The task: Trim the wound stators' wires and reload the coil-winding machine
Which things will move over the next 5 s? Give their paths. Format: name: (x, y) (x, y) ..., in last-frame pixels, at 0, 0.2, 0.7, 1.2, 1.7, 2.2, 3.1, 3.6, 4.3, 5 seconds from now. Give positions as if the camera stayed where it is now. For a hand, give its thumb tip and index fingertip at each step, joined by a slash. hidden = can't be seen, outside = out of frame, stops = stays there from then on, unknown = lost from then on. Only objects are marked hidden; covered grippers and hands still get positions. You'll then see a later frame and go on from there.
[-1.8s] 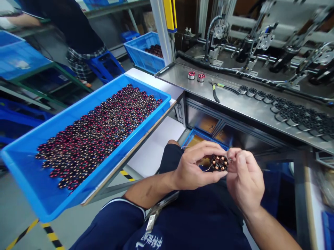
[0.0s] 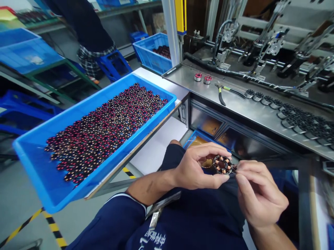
copper-wound stator: (222, 165) (223, 165) (228, 173) (239, 175) (239, 168) (238, 163) (241, 169) (238, 171) (238, 172) (238, 168)
left hand: (229, 181)/(233, 159) (230, 179)/(234, 156) (238, 193)/(241, 171) (249, 201)/(254, 167) (242, 193)/(239, 156) (231, 174)/(226, 165) (240, 185)/(241, 167) (232, 179)/(239, 165) (239, 179)/(244, 165) (226, 164)/(233, 146)
right hand: (235, 174)/(237, 175) (232, 182)/(234, 183) (235, 191)/(238, 178) (245, 183)/(250, 188) (251, 174)/(250, 176) (250, 165)/(249, 170) (245, 164)/(243, 178) (242, 163)/(241, 177) (247, 186)/(257, 178) (252, 170)/(252, 173)

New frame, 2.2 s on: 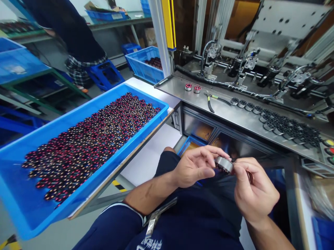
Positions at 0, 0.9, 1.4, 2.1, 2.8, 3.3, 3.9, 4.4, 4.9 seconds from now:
copper-wound stator: (224, 165) (228, 170) (225, 173) (225, 173) (225, 170) (228, 162) (232, 173) (230, 169) (230, 167)
left hand: (217, 175)/(213, 167) (227, 185)/(226, 168) (220, 180)/(224, 167) (225, 179)/(230, 167) (212, 166)/(219, 150) (220, 169)/(222, 149) (219, 157)/(231, 154) (234, 187)/(229, 156) (229, 179)/(228, 160)
right hand: (235, 166)/(234, 170) (232, 166)/(231, 179) (229, 164)/(229, 177) (234, 186)/(239, 177) (237, 170)/(236, 173) (245, 166)/(244, 169) (248, 169)/(247, 176) (251, 169)/(250, 173) (247, 167)/(247, 170)

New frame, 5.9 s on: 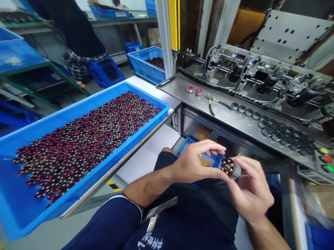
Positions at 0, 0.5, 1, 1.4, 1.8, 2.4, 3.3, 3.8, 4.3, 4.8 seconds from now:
copper-wound stator: (231, 168) (227, 168) (224, 172) (221, 185) (201, 160) (181, 149) (211, 159) (210, 161) (210, 163) (207, 162)
green-and-black cutting pliers: (214, 103) (214, 103) (214, 103) (214, 103) (214, 103) (213, 104) (221, 189) stops
left hand: (227, 184)/(228, 148) (230, 184)/(233, 160) (228, 186)/(238, 168) (221, 194)/(232, 186) (206, 172)/(208, 155) (184, 148)/(183, 143) (216, 171)/(215, 153) (216, 173)/(215, 156) (211, 170)/(215, 159) (210, 169)/(213, 161)
right hand: (224, 174)/(234, 161) (233, 181)/(238, 179) (250, 182)/(248, 184) (242, 185)/(243, 190) (230, 127)/(234, 121) (211, 107)/(216, 104) (213, 198)/(216, 175) (215, 197)/(217, 176) (217, 198)/(216, 177) (217, 199)/(215, 177)

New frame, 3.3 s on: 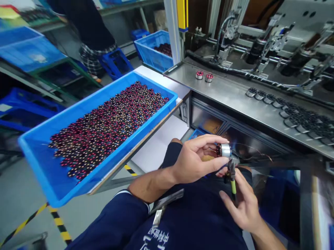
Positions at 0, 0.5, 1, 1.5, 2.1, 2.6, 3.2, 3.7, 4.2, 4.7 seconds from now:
copper-wound stator: (223, 150) (222, 152) (221, 153) (219, 153) (220, 158) (221, 159) (223, 158) stops
green-and-black cutting pliers: (233, 182) (232, 182) (232, 182) (231, 182) (230, 182) (232, 181) (240, 174) (247, 193) (244, 188) (241, 184)
left hand: (228, 163)/(228, 143) (228, 166)/(227, 147) (223, 162)/(228, 150) (222, 160)/(226, 152) (224, 164)/(227, 156) (224, 166)/(228, 158) (225, 173)/(230, 147) (219, 165)/(231, 163) (219, 164)/(225, 161) (219, 163)/(224, 159)
right hand: (222, 190)/(227, 167) (225, 189)/(229, 168) (227, 191)/(228, 170) (227, 192)/(226, 169) (229, 190)/(229, 170) (228, 188)/(230, 165) (235, 188)/(238, 164) (247, 216)/(243, 183) (244, 210)/(236, 179) (240, 205)/(234, 174)

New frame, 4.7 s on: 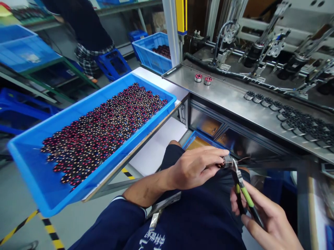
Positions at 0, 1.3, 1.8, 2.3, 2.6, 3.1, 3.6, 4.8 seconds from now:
copper-wound stator: (223, 162) (105, 154) (129, 138) hidden hidden hidden hidden hidden
red-wound stator: (198, 77) (198, 77) (198, 77) (198, 77) (198, 77) (172, 72) (183, 141) (218, 154)
green-and-black cutting pliers: (242, 191) hidden hidden (223, 89) (224, 92) (226, 90) (224, 93) (224, 93)
left hand: (220, 168)/(225, 165) (113, 160)/(102, 135) (129, 141)/(136, 134) (140, 99)/(143, 86) (205, 64)/(205, 60) (173, 63)/(172, 63) (180, 162)/(152, 129) (217, 174)/(218, 140)

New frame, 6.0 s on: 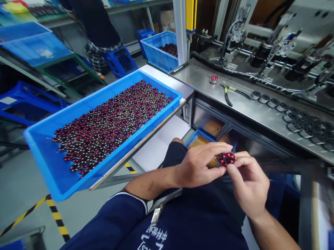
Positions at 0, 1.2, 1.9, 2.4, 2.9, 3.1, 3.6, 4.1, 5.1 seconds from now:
red-wound stator: (226, 160) (227, 160) (219, 153) (223, 161) (225, 161) (227, 161) (232, 166) (238, 166) (238, 158)
left hand: (228, 168)/(236, 150) (227, 165)/(232, 150) (227, 168)/(229, 145) (231, 173)/(234, 149) (232, 175)/(235, 152) (235, 175)/(237, 151) (242, 186)/(244, 163) (249, 191)/(251, 154) (232, 169)/(233, 162)
right hand: (231, 166)/(235, 169) (233, 158)/(233, 159) (232, 162)/(233, 162) (239, 165)/(238, 168) (236, 168)/(238, 168) (234, 175)/(236, 175) (236, 182)/(241, 171) (243, 174)/(251, 176) (252, 162)/(250, 167)

